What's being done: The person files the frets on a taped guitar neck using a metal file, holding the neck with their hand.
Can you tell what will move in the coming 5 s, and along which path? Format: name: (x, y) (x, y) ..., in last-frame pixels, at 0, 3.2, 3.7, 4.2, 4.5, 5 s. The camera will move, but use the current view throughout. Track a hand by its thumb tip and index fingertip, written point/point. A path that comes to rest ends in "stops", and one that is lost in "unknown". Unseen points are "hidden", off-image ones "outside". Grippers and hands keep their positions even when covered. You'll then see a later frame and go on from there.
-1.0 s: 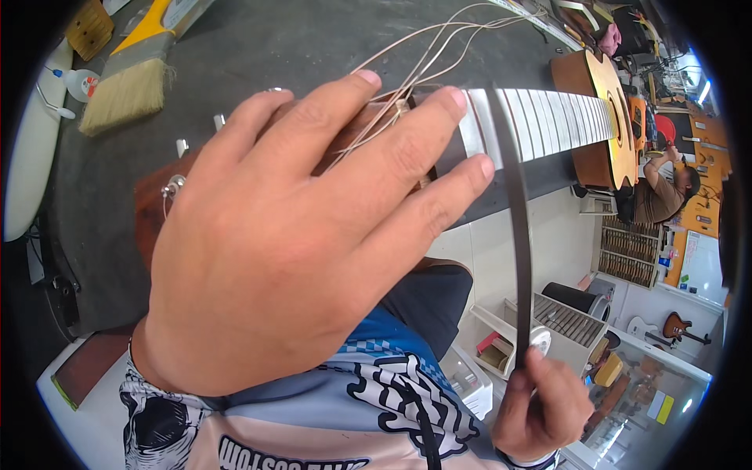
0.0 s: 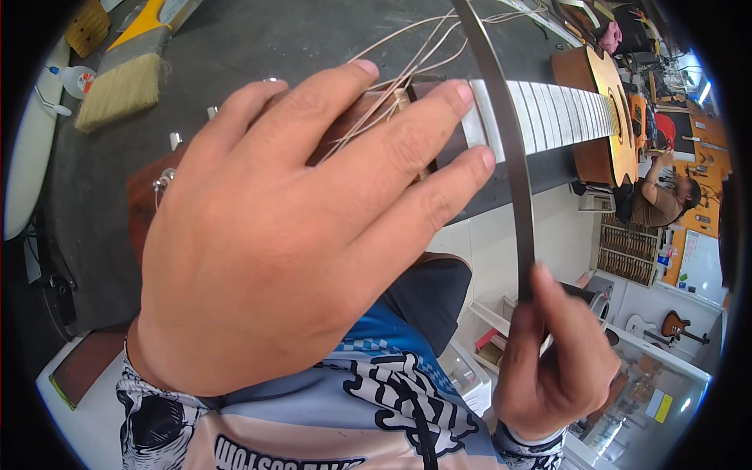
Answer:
long metal file: (515, 159) (525, 210) (519, 252) (509, 155) (512, 258) (501, 171)
right hand: (531, 305)/(533, 264) (532, 348)/(535, 318) (518, 374)/(522, 356) (539, 291)/(541, 249) (513, 378)/(516, 362) (522, 311)/(523, 281)

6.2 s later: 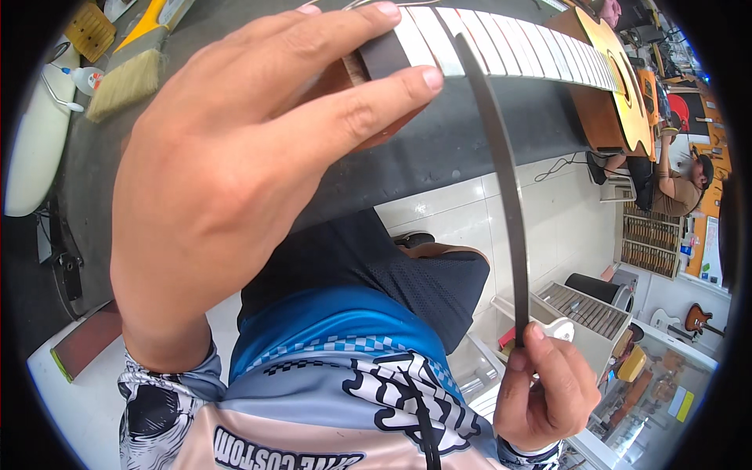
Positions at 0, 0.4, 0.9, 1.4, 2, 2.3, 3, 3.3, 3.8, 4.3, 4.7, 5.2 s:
long metal file: (512, 200) (484, 216) (440, 56) (470, 137) (473, 200) (430, 54) (435, 68) (475, 208) (452, 103) (444, 87) (467, 201) (424, 53)
left hand: (319, 107)/(409, 70) (316, 103)/(402, 71) (324, 106)/(410, 64) (324, 103)/(411, 65) (316, 107)/(404, 73) (306, 98)/(405, 66) (306, 97)/(396, 69) (307, 103)/(401, 72) (313, 100)/(411, 67) (309, 99)/(412, 69) (305, 104)/(402, 71) (270, 104)/(370, 63)
right hand: (529, 348)/(534, 320) (509, 365)/(513, 336) (519, 213)/(500, 132) (521, 316)/(518, 265) (509, 359)/(511, 328) (505, 202)/(487, 144) (501, 212)/(494, 148) (519, 358)/(518, 332) (519, 262)/(510, 204) (511, 263)/(501, 203) (511, 355)/(507, 328) (486, 192)/(489, 102)

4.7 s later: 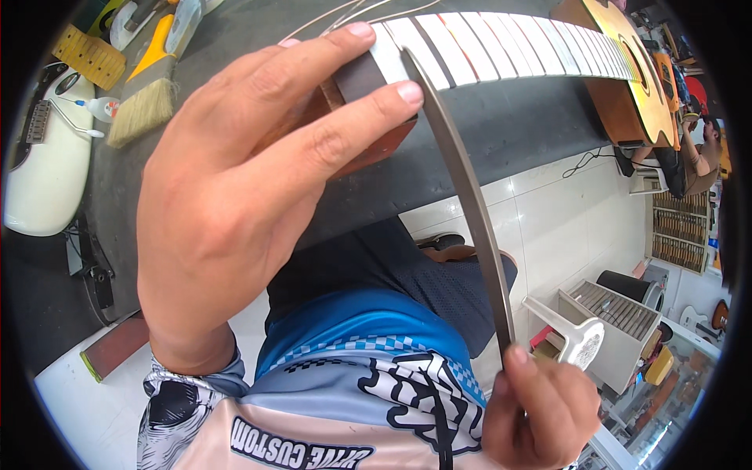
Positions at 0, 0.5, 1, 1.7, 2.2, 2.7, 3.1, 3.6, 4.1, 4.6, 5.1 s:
long metal file: (476, 211) (404, 73) (456, 175) (502, 210) (473, 228) (450, 127) (518, 120) (464, 206) (459, 226) (394, 94) (434, 245)
left hand: (304, 131)/(392, 89) (272, 133)/(361, 84) (279, 128)/(366, 87) (293, 131)/(380, 91) (286, 134)/(379, 94) (304, 133)/(388, 91) (305, 157)/(373, 102) (292, 140)/(377, 101) (293, 143)/(385, 106) (293, 170)/(368, 118) (319, 189)/(360, 119)
right hand: (521, 366)/(512, 341) (483, 209)/(474, 117) (511, 339)/(501, 296) (531, 366)/(536, 341) (518, 376)/(517, 353) (518, 283)/(502, 221) (556, 307)/(564, 263) (512, 373)/(522, 337) (518, 390)/(522, 358) (485, 249)/(473, 176) (498, 382)/(500, 343)

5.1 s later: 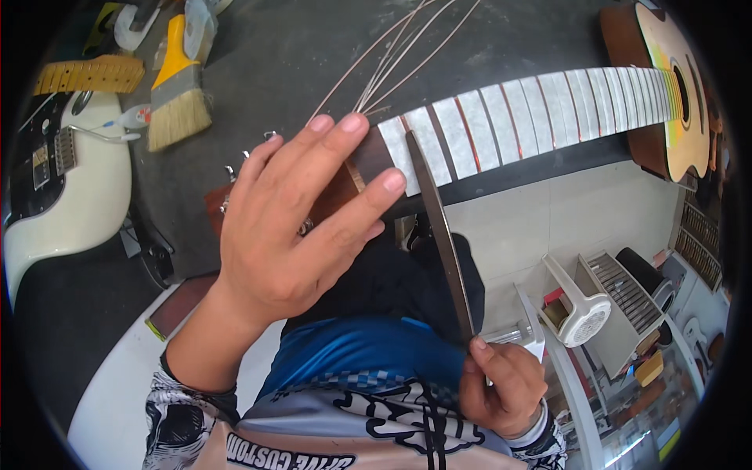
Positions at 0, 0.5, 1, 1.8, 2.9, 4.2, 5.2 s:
long metal file: (444, 244) (434, 209) (453, 254) (452, 242) (437, 209) (438, 248) (433, 250)
left hand: (355, 214)/(387, 174) (361, 218)/(390, 176) (367, 216)/(393, 170) (380, 233)/(391, 168) (382, 240)/(388, 172) (380, 248)/(392, 180) (383, 255)/(389, 184)
right hand: (474, 354)/(473, 333) (462, 336)/(462, 305) (474, 360)/(475, 339) (474, 357)/(474, 337) (472, 337)/(472, 312) (473, 356)/(472, 333) (468, 361)/(468, 337)

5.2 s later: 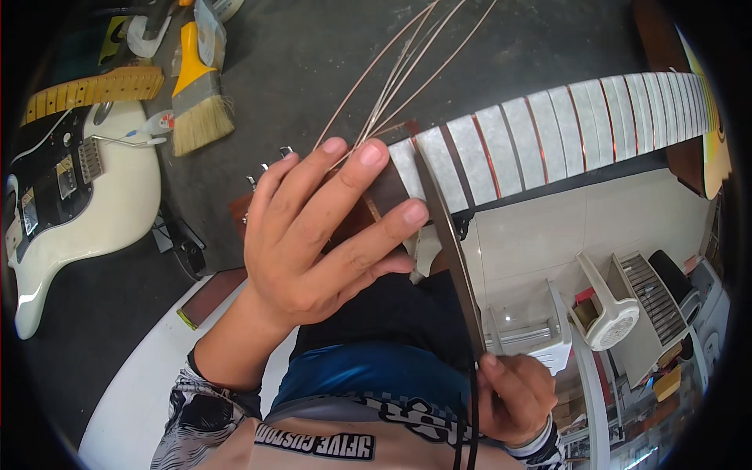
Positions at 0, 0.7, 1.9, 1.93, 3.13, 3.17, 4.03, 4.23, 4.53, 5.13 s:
long metal file: (456, 256) (464, 268) (446, 230) (433, 203) (455, 264) (454, 266) (445, 223) (454, 258) (407, 154) (428, 192)
left hand: (402, 264)/(407, 197) (402, 258)/(401, 183) (405, 265)/(407, 189) (403, 263)/(403, 188) (401, 257)/(404, 181) (401, 257)/(404, 181) (404, 266)/(407, 188) (404, 265)/(407, 187) (401, 260)/(398, 178) (404, 264)/(400, 178)
right hand: (481, 370)/(481, 349) (483, 371)/(484, 355) (483, 354)/(482, 329) (480, 339)/(474, 311) (483, 369)/(484, 354) (483, 370)/(484, 355) (479, 345)/(479, 321) (480, 362)/(481, 344) (456, 279)/(444, 241) (468, 300)/(462, 276)

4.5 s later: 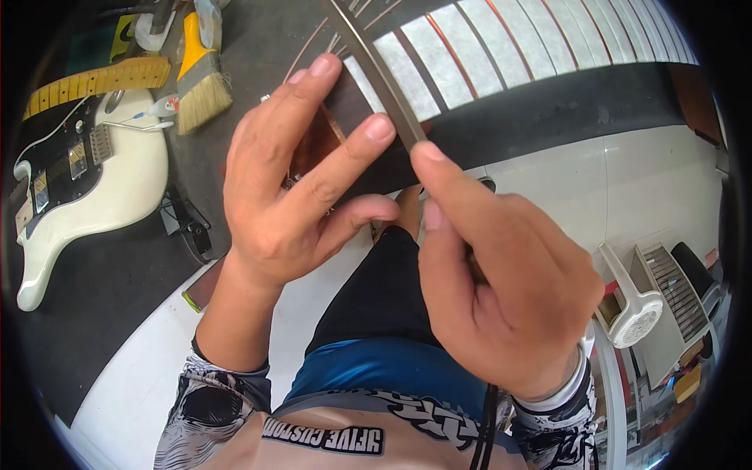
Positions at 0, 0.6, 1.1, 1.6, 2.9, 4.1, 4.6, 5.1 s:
long metal file: (384, 85) (414, 126) (499, 210) (461, 223) (416, 119) (476, 209) (502, 132) (504, 202)
left hand: (393, 213)/(377, 111) (396, 217)/(380, 111) (397, 213)/(385, 116) (370, 196)/(363, 112) (396, 214)/(382, 117) (403, 213)/(398, 121) (406, 208)/(398, 117) (395, 174)/(402, 119)
right hand: (457, 232)/(432, 173) (473, 260)/(458, 218) (510, 334)/(516, 313) (494, 343)/(493, 323) (473, 248)/(453, 198) (498, 340)/(495, 313) (521, 283)/(524, 237) (505, 339)/(507, 318)

